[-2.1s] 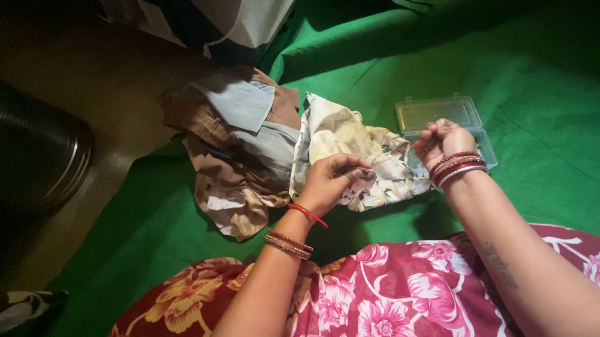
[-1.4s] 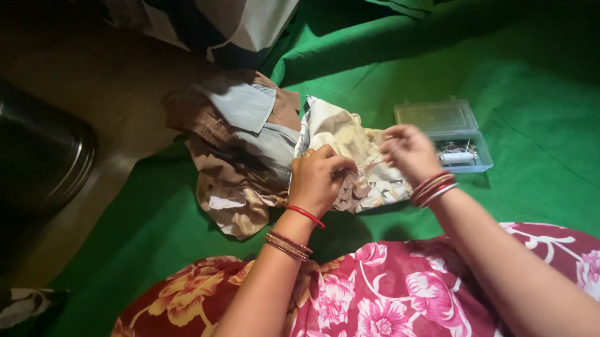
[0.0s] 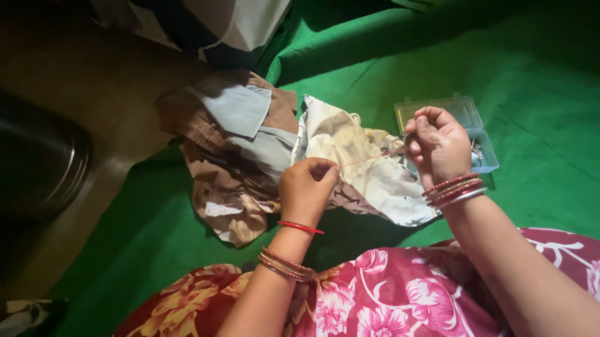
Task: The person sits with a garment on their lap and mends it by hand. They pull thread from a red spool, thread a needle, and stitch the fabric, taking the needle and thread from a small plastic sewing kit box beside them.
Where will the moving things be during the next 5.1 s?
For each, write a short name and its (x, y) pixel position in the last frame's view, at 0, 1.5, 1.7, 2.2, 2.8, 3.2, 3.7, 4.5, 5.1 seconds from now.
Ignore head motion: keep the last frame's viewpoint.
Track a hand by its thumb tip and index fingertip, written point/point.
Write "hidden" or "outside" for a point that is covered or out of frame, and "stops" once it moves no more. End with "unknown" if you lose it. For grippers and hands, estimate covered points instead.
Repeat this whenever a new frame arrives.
cream patterned garment: (356, 161) (365, 150) (360, 151) stops
needle with red thread: (407, 136) (425, 127) (378, 142) (354, 163) (353, 167) stops
left hand: (334, 169)/(333, 169) (344, 170)/(350, 157) (346, 170)/(348, 154) (343, 167)/(345, 151) (344, 170)/(342, 151) (343, 170)/(342, 152) (340, 165)/(337, 148) (336, 165)/(332, 144) (334, 164)/(332, 144)
right hand: (422, 116)/(422, 115) (431, 109)/(434, 109) (392, 147)/(387, 132) (366, 173)/(362, 165) (363, 177)/(358, 170) stops

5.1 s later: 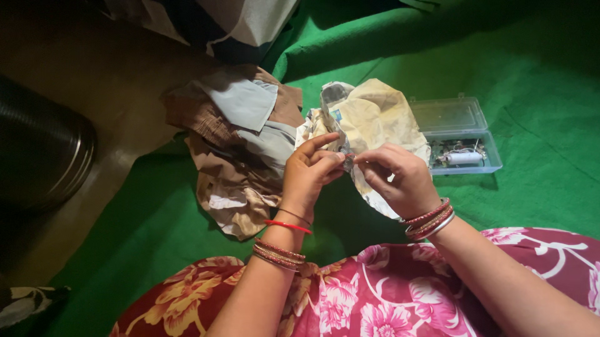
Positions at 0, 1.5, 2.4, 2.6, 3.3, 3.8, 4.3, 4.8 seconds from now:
needle with red thread: (353, 159) (364, 152) (364, 162) (364, 162) (365, 159) (363, 157) (380, 143) (413, 130)
left hand: (338, 156)/(337, 137) (361, 176)/(358, 149) (348, 164)/(347, 143) (346, 163)/(345, 143) (344, 159)/(342, 141) (343, 157)/(341, 140) (340, 157)/(345, 149) (344, 164)/(340, 147)
right hand: (364, 170)/(359, 161) (367, 153)/(367, 153) (374, 158)/(373, 153) (374, 159)/(373, 154) (378, 156)/(374, 153) (370, 162)/(370, 151) (393, 137)/(390, 140) (434, 111)/(425, 116)

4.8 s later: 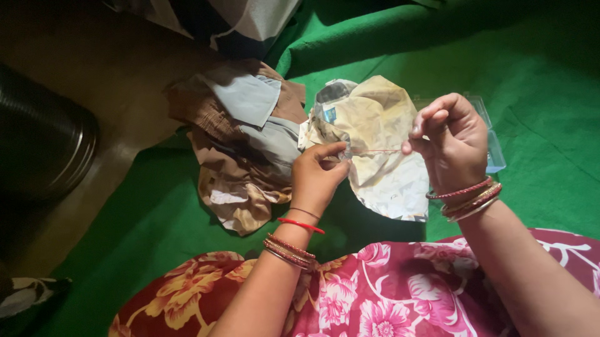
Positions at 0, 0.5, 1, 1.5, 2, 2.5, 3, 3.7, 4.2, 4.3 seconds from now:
needle with red thread: (417, 129) (413, 134) (402, 135) (409, 135) (387, 141) (396, 137) (357, 162) (359, 160) stops
left hand: (347, 162)/(344, 146) (359, 167)/(346, 147) (359, 178)/(358, 173) (343, 171)/(344, 165) (339, 156)/(345, 155) (334, 159)/(339, 152) (346, 164)/(348, 153) (348, 169)/(351, 155) (352, 171)/(356, 157) (353, 172)/(358, 157)
right hand: (439, 111)/(429, 116) (433, 115)/(421, 120) (422, 120)/(411, 124) (424, 125)/(418, 134) (394, 136)/(388, 135) (405, 133)/(401, 135) (366, 161)/(363, 157) (367, 162)/(364, 154) (372, 162)/(365, 156) (373, 162)/(368, 156)

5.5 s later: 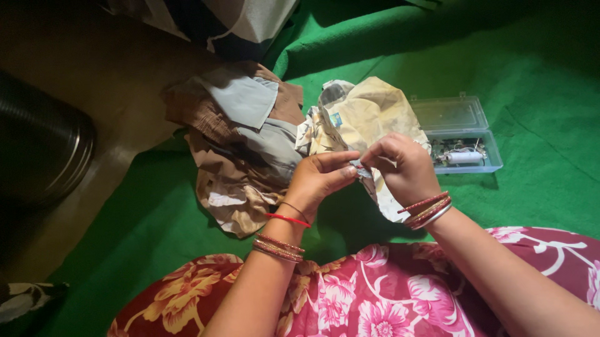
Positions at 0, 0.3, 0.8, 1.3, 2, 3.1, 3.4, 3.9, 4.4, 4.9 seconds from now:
needle with red thread: (361, 163) (360, 162) (363, 163) (361, 155) (353, 156) (354, 161) (354, 161) (360, 161) (364, 155) (428, 132)
left hand: (352, 171)/(356, 155) (353, 171)/(357, 156) (354, 170)/(360, 156) (351, 167)/(356, 152) (352, 162)/(355, 149) (345, 160)/(346, 146) (343, 161)/(344, 146) (342, 161)/(347, 148) (344, 160)/(345, 148) (339, 159)/(340, 148)
right hand: (369, 160)/(370, 158) (369, 160)/(371, 158) (372, 160)/(371, 158) (369, 159)/(368, 152) (362, 166)/(360, 152) (366, 165)/(376, 145) (364, 168)/(368, 153) (365, 166)/(369, 153) (376, 157)/(374, 149) (425, 128)/(426, 127)

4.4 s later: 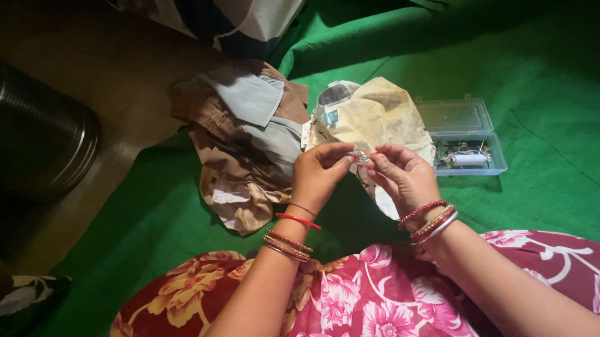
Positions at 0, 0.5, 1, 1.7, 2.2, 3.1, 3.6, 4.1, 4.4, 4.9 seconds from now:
cream patterned garment: (369, 136) (373, 142) (373, 142) (376, 145) (381, 147) (375, 144) (377, 143) (376, 139) (376, 140) (372, 144)
needle with red thread: (369, 155) (434, 133) (450, 117) (421, 143) hidden hidden hidden hidden hidden hidden
small razor blade: hidden hidden hidden hidden hidden (388, 144) (355, 170) (361, 164) (359, 163) (370, 170)
left hand: (349, 160)/(351, 148) (345, 159)/(345, 148) (351, 161)/(350, 151) (346, 163)/(343, 159) (343, 161)/(341, 160) (338, 160)/(336, 158) (341, 158)/(342, 153) (350, 159)/(354, 152) (344, 153)/(353, 147) (330, 169)/(323, 162)
right hand: (381, 157)/(380, 150) (432, 129)/(433, 128) (441, 117)/(445, 115) (432, 134)/(428, 133) (444, 170)/(444, 162) (387, 152)/(384, 148) (360, 176)/(354, 172) (364, 170)/(370, 155) (368, 169)/(366, 153) (375, 164)/(370, 159)

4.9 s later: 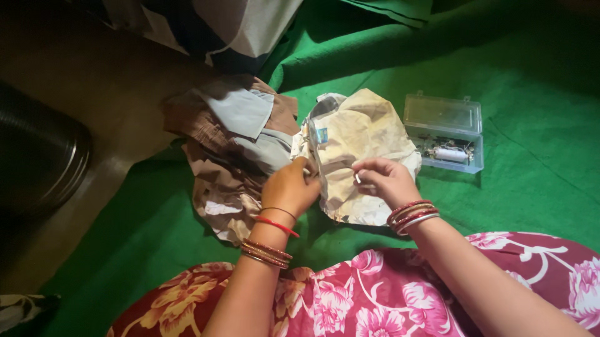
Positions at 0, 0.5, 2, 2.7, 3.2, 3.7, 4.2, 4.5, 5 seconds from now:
cream patterned garment: (357, 154) (359, 149) (357, 152) (359, 153) (361, 153) (368, 141) (362, 137) stops
small razor blade: (357, 178) (342, 173) (341, 179) (338, 181) (317, 180) (351, 146) (367, 151) (380, 148) (380, 152)
left hand: (318, 178)/(312, 171) (332, 174)/(334, 164) (335, 183)/(333, 183) (316, 195)/(302, 180) (300, 200)/(292, 197) (328, 155)/(328, 151) (343, 153)/(350, 154) (349, 158)/(355, 159) (369, 173)/(372, 170)
right hand: (361, 172)/(356, 167) (346, 181)/(346, 175) (339, 195)/(343, 189) (341, 188)/(339, 178) (318, 188)/(315, 176) (357, 152)/(364, 138) (376, 152)/(369, 143) (383, 152)/(381, 139) (389, 149)/(387, 140)

